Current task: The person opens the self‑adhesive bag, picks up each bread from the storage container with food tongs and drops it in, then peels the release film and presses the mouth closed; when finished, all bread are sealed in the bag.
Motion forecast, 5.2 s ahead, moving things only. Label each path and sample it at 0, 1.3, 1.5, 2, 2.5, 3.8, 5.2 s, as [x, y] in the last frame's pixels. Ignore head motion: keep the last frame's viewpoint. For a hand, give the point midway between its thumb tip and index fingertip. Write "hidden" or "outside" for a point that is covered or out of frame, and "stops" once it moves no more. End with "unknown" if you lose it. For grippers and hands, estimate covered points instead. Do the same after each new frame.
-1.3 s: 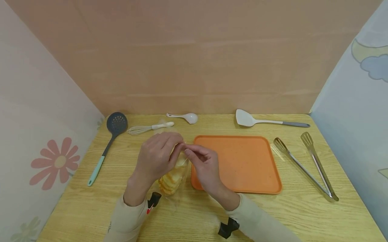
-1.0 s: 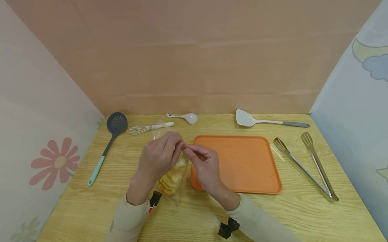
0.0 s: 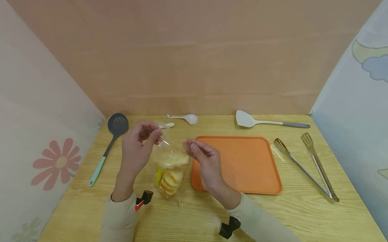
thin release film strip: [169, 143] [143, 132] [139, 131] [124, 128] [118, 129] hidden hidden
left hand: [161, 131] [130, 124] [116, 123] [96, 121] [90, 124] [117, 146] [154, 134]

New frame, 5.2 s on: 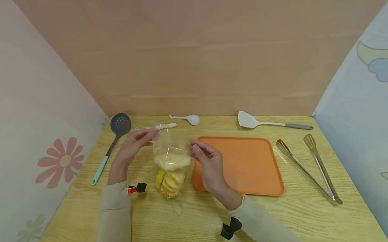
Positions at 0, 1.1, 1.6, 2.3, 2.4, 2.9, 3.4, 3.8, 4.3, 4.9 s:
left hand: [157, 134] [149, 139] [146, 138] [145, 140] [145, 139] [152, 138] [152, 140] [153, 139] [155, 132] [149, 132]
right hand: [194, 145] [203, 135] [199, 136] [201, 141] [200, 142] [200, 139] [200, 143] [199, 141] [201, 137] [207, 133]

